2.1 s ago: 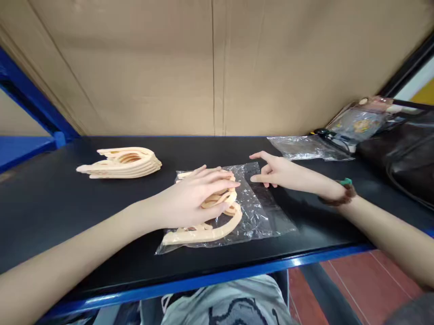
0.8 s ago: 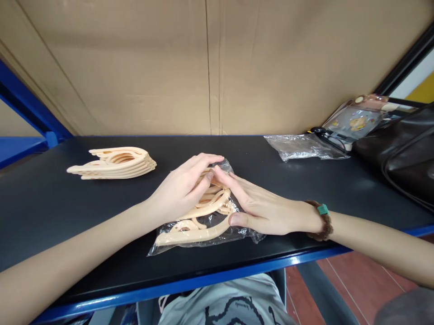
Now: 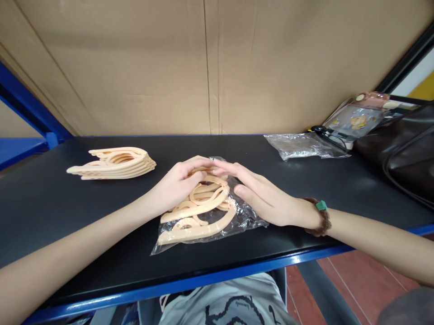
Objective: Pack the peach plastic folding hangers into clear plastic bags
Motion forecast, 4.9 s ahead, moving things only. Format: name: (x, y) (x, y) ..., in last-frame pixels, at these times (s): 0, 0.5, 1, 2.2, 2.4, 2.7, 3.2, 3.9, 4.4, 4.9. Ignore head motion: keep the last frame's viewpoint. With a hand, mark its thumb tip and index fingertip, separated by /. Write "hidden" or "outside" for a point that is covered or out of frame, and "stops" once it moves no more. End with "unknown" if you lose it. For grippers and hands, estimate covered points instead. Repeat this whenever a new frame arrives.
clear plastic bag filled with peach hangers: (205, 208) (204, 206) (203, 204) (202, 200) (209, 187) (210, 161) (215, 143) stops
clear plastic bag: (304, 145) (304, 145) (304, 145) (304, 145) (304, 145) (304, 145) (304, 145) (304, 145) (292, 151) (248, 212)
left hand: (210, 172)/(221, 169) (211, 167)/(216, 165) (210, 173)/(211, 164) (211, 170)/(208, 155) (223, 191)/(225, 173) (207, 180)/(214, 170) (213, 179)/(207, 156) (165, 155)/(154, 136) (225, 206)/(229, 176) (222, 195)/(232, 180)
right hand: (234, 194)/(212, 162) (234, 201)/(209, 177) (228, 194)/(213, 174) (232, 195)/(224, 157) (234, 181)/(230, 153) (235, 167)/(233, 151) (244, 150)/(244, 137) (252, 148)/(252, 135) (281, 156)/(287, 162) (244, 195)/(228, 205)

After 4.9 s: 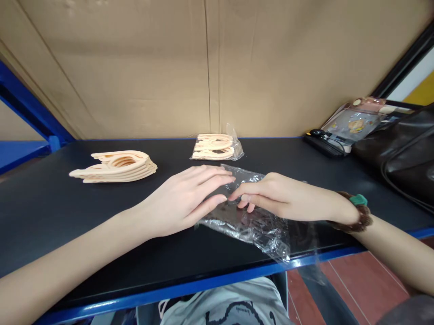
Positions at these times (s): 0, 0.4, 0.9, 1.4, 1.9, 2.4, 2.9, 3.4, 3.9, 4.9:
clear plastic bag: (250, 215) (224, 218) (218, 203) (227, 221) (232, 227) (232, 228) (229, 206) (225, 200) (225, 200) (223, 210)
left hand: (223, 198)/(233, 184) (215, 198)/(215, 192) (209, 190)/(210, 176) (221, 197)/(224, 184) (231, 209)/(240, 189) (233, 230)/(238, 181) (228, 208)/(224, 169) (223, 195)/(216, 166) (224, 195)/(216, 167) (224, 197)/(216, 170)
right hand: (245, 198)/(229, 208) (240, 188)/(235, 192) unknown

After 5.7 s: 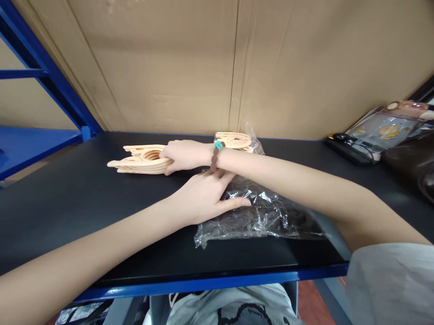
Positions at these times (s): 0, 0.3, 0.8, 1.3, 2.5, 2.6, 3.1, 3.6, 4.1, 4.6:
clear plastic bag: (252, 212) (259, 222) (260, 222) (260, 222) (260, 222) (260, 222) (260, 222) (254, 208) (256, 212) (255, 212)
peach folding hanger: (144, 154) (177, 153) (189, 155) (179, 163) (185, 150) (189, 138) (309, 164) (303, 183) (264, 186) (255, 185)
left hand: (251, 202)/(239, 170) (260, 222)/(247, 183) (259, 219)/(249, 183) (261, 219)/(248, 182) (260, 216)/(246, 182) (259, 214)/(246, 181) (255, 207)/(242, 178) stops
right hand: (167, 173)/(174, 169) (196, 171)/(204, 168) (202, 173)/(195, 162) (180, 175)/(186, 161) (186, 160)/(190, 143) (194, 151)/(194, 130) (316, 173)/(310, 151) (311, 198)/(303, 174) (268, 201)/(264, 169) (273, 195)/(268, 169)

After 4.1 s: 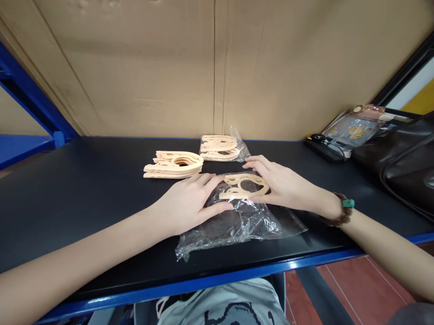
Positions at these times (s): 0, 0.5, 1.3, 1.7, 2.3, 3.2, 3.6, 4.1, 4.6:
peach folding hanger: (244, 187) (237, 186) (227, 186) (220, 188) (217, 188) (219, 194) stops
peach folding hanger: (174, 160) (174, 160) (174, 160) (174, 160) (174, 160) (174, 160) (217, 156) (261, 153) (304, 196)
left hand: (233, 204)/(224, 181) (232, 207)/(224, 181) (232, 205)/(223, 180) (233, 205)/(227, 182) (232, 206)/(228, 184) (225, 192)/(229, 185) (178, 163)/(199, 178) (209, 177)/(223, 180) (221, 192)/(231, 183)
right hand: (247, 201)/(244, 171) (254, 195)/(249, 170) (254, 187)/(245, 171) (252, 188)/(239, 169) (259, 184)/(237, 169) (178, 173)/(171, 147) (174, 166)/(161, 145) (259, 172)/(250, 139) (309, 213)/(287, 190)

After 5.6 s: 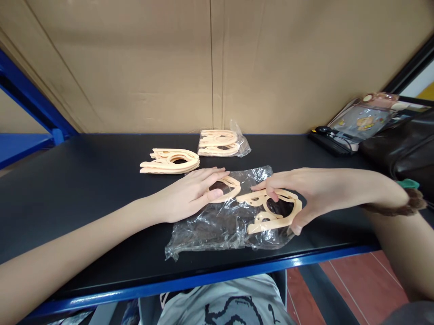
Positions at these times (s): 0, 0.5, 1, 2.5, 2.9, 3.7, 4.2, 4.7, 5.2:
clear plastic bag: (229, 212) (229, 212) (226, 219) (217, 225) (215, 226) (216, 218) (215, 218) (216, 217) (220, 215)
peach folding hanger: (280, 204) (268, 210) (256, 216) (230, 231) (219, 233) (207, 230) stops
left hand: (223, 191)/(229, 177) (222, 191)/(228, 177) (221, 194)/(225, 173) (223, 192)/(223, 172) (223, 193)/(229, 176) (221, 183)/(223, 173) (213, 163)/(217, 174) (216, 161)/(225, 174) (215, 167)/(222, 176)

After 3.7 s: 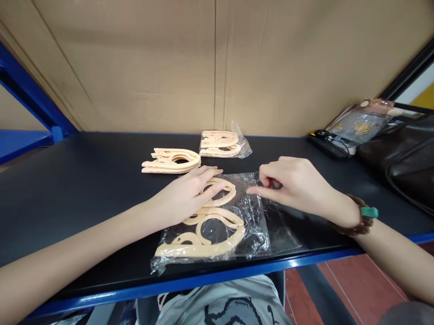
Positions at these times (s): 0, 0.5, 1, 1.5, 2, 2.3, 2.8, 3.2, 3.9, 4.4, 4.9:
clear plastic bag: (218, 218) (217, 218) (219, 217) (223, 215) stops
peach folding hanger: (172, 159) (172, 159) (172, 159) (172, 159) (172, 159) (172, 159) (186, 135) (278, 134) (282, 191) (238, 189) (232, 190)
left hand: (224, 183)/(224, 174) (216, 163)/(219, 175) (220, 162)/(227, 175) (219, 168)/(224, 176) (220, 171)/(224, 178) stops
right hand: (249, 191)/(269, 191) (240, 218)/(216, 199) (238, 226)/(214, 189) (243, 207)/(221, 187) (239, 142)/(230, 141) (175, 168)/(168, 137) (187, 153)/(182, 117) (275, 155)/(275, 110) (293, 206)/(257, 164) (243, 204)/(229, 159) (255, 198)/(241, 161)

